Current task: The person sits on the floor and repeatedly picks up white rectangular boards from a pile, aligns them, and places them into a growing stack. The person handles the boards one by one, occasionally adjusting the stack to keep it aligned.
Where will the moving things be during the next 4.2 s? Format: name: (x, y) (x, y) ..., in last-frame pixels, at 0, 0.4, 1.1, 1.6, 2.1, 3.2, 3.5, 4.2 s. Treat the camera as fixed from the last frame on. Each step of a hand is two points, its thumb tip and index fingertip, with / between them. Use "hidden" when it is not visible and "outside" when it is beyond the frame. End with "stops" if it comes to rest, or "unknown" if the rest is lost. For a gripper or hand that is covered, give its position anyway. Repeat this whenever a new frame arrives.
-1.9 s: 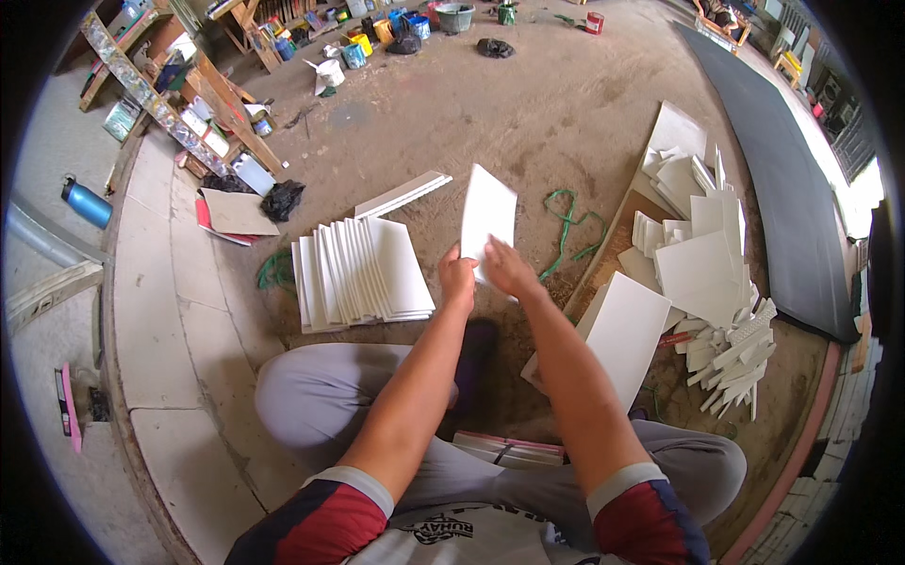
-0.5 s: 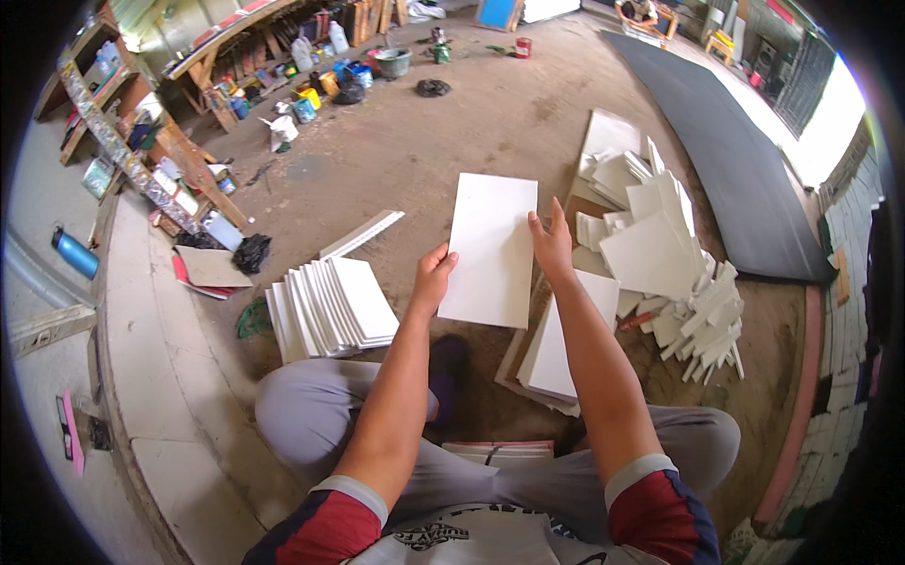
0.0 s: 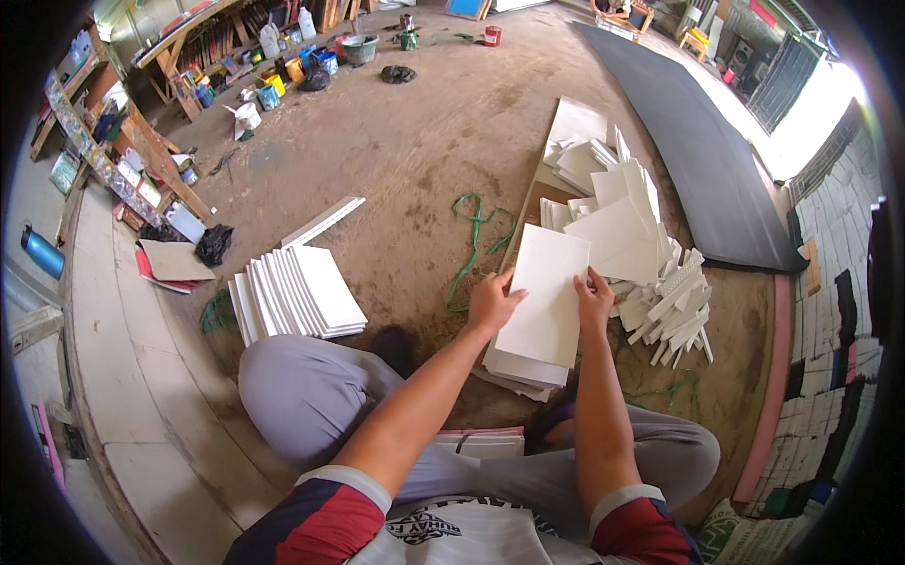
white rectangular board: (328, 287) (328, 287) (328, 287) (327, 278) (335, 257) (471, 221) (520, 241) (543, 311)
left hand: (526, 294)/(512, 268) (527, 313)/(513, 295) (411, 269)/(406, 274) (315, 296)/(312, 298) (347, 267)/(343, 271) (443, 235)/(430, 222) (497, 243)/(483, 226) (523, 311)/(509, 302)
right hand: (576, 277)/(588, 267) (573, 295)/(586, 283) (452, 267)/(457, 252) (343, 331)/(336, 316) (356, 297)/(352, 286) (501, 219)/(518, 198) (550, 242)/(571, 228) (567, 307)/(584, 294)

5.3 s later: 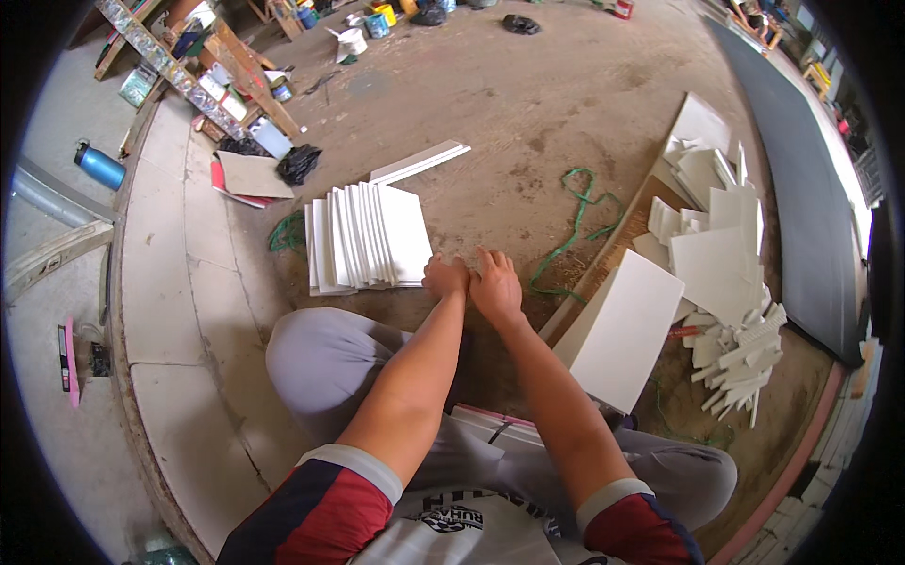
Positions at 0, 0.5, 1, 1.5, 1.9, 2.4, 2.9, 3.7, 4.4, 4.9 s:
white rectangular board: (406, 234) (399, 237) (408, 233) (490, 212) (467, 214) (558, 208) (628, 298) (615, 320) (631, 325) (631, 325)
left hand: (458, 257)/(440, 256) (418, 259)/(392, 256) (413, 256)/(399, 253) (485, 263)/(484, 250) (465, 285)/(460, 270) (528, 250)/(505, 221) (615, 319)/(603, 292) (601, 332)/(589, 310) (461, 267)/(442, 261) (394, 276)/(378, 285)
right hand: (474, 274)/(481, 248) (462, 275)/(469, 254) (466, 285)/(473, 265) (492, 226)/(503, 194) (474, 244)/(494, 210) (590, 249)/(619, 227) (661, 316)/(679, 314) (647, 332)/(660, 335) (484, 286)/(498, 262) (442, 303)/(453, 280)

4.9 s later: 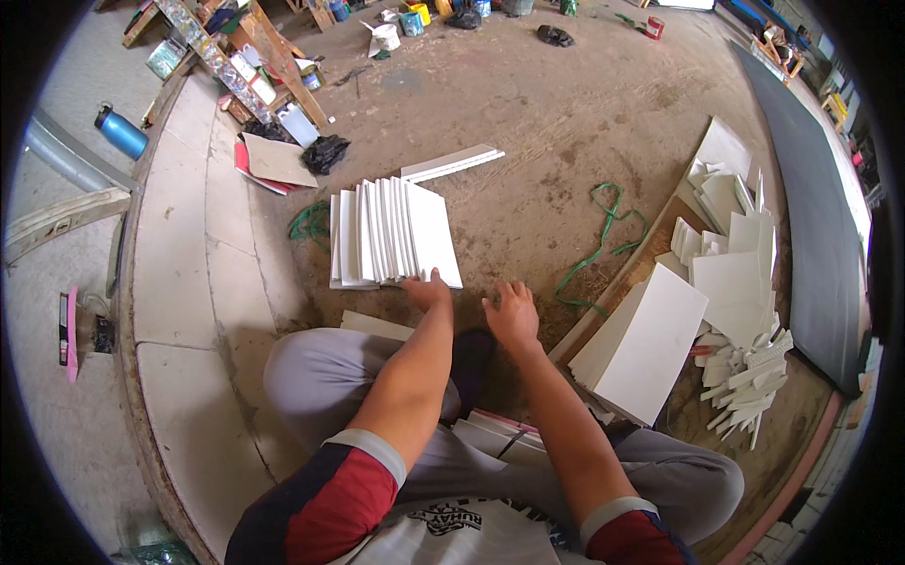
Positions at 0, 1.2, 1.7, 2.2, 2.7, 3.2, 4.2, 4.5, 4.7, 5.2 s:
white rectangular board: (434, 236) (569, 212) (630, 284) (659, 344) (654, 345) (649, 343) (656, 338) stops
white rectangular board: hidden hidden hidden hidden hidden hidden hidden (333, 233) (330, 228) (292, 204)
left hand: (435, 270)/(417, 278) (524, 262)/(520, 245) (609, 275)/(600, 261) (646, 332)/(642, 310) (641, 335)/(636, 314) (636, 336)/(631, 315) (354, 258)/(352, 256) (327, 269)/(331, 270) (329, 258)/(338, 259) (295, 247)/(296, 249)
right hand: (487, 302)/(500, 281) (590, 226)/(618, 213) (660, 289)/(675, 290) (689, 347)/(701, 347) (685, 349)/(696, 346) (680, 349)/(696, 344) (371, 255)/(375, 239) (364, 261)/(369, 247) stops

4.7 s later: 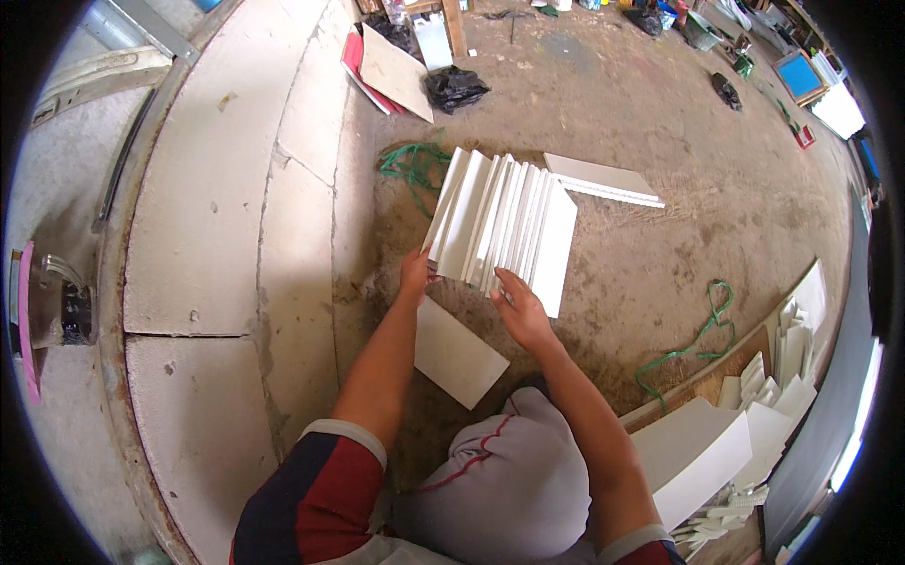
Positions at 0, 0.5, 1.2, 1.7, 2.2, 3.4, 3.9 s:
white rectangular board: (441, 206) (424, 172) (610, 292) (681, 306) (725, 337) (685, 459) (687, 457)
left hand: (427, 244)/(435, 247) (408, 241)/(404, 239) (588, 317)/(569, 302) (665, 348)/(681, 315) (723, 435)/(739, 385) (697, 485)/(698, 472) (698, 486)/(699, 472)
right hand: (494, 292)/(500, 270) (496, 292)/(508, 269) (618, 337)/(626, 337) (679, 357)/(711, 328) (767, 415)/(769, 400) (720, 489)/(722, 487) (720, 491)/(719, 491)

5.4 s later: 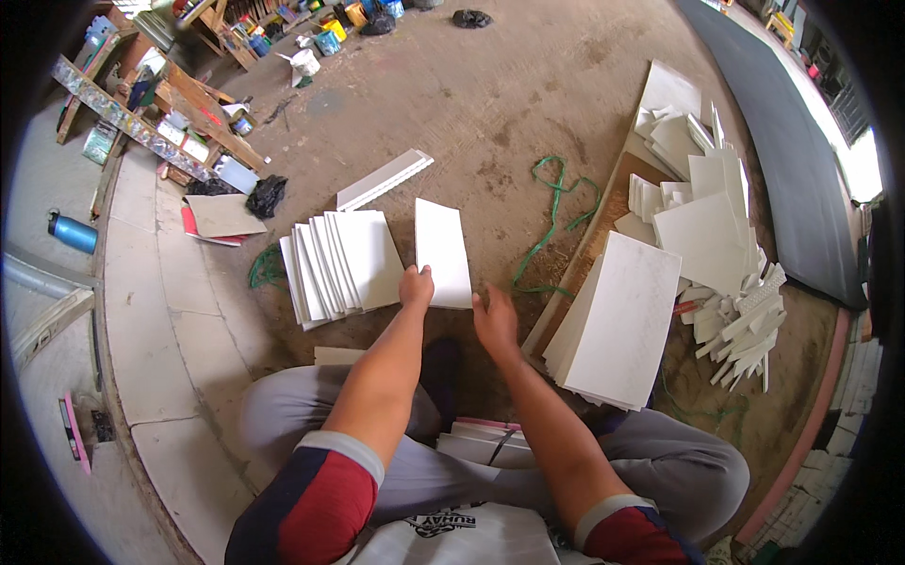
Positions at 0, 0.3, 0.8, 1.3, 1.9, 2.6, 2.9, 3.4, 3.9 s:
white rectangular board: (443, 253) (450, 284) (481, 262) (628, 345) (627, 352) (623, 341) stops
white rectangular board: (371, 258) (371, 258) (371, 258) (371, 258) (371, 258) (371, 258) (371, 258) (375, 260) (434, 245)
left hand: (429, 265)/(418, 273) (441, 275)/(430, 276) (448, 277)/(443, 248) (607, 344)/(596, 318) (603, 348)/(597, 329) (586, 320)/(568, 298) (479, 275)/(467, 271) (378, 299)/(377, 311) (427, 286)/(425, 280)
right hand: (470, 296)/(484, 277) (464, 282)/(481, 267) (501, 260)/(554, 230) (657, 331)/(682, 319) (651, 347)/(675, 333) (642, 330)/(666, 315) (488, 314)/(501, 287) (452, 314)/(464, 291) (452, 302)/(468, 277)

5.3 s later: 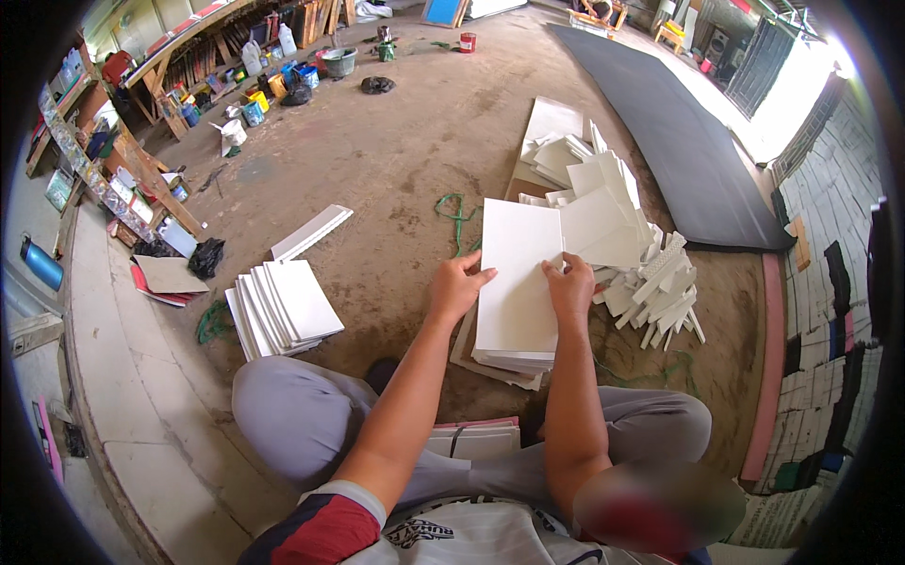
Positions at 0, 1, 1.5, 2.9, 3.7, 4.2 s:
white rectangular board: (519, 274) (525, 292) (547, 287) stops
white rectangular board: hidden hidden hidden (242, 324) (259, 341) (317, 376)
left hand: (495, 272)/(480, 252) (503, 287)/(488, 273) (348, 271)/(347, 274) (262, 359)/(267, 354) (269, 357)/(266, 374) (337, 377)/(337, 390)
right hand: (546, 264)/(566, 255) (552, 283)/(577, 271) (380, 289)/(385, 266) (352, 324)/(358, 309) (357, 336)/(363, 318) (350, 336)/(355, 317)

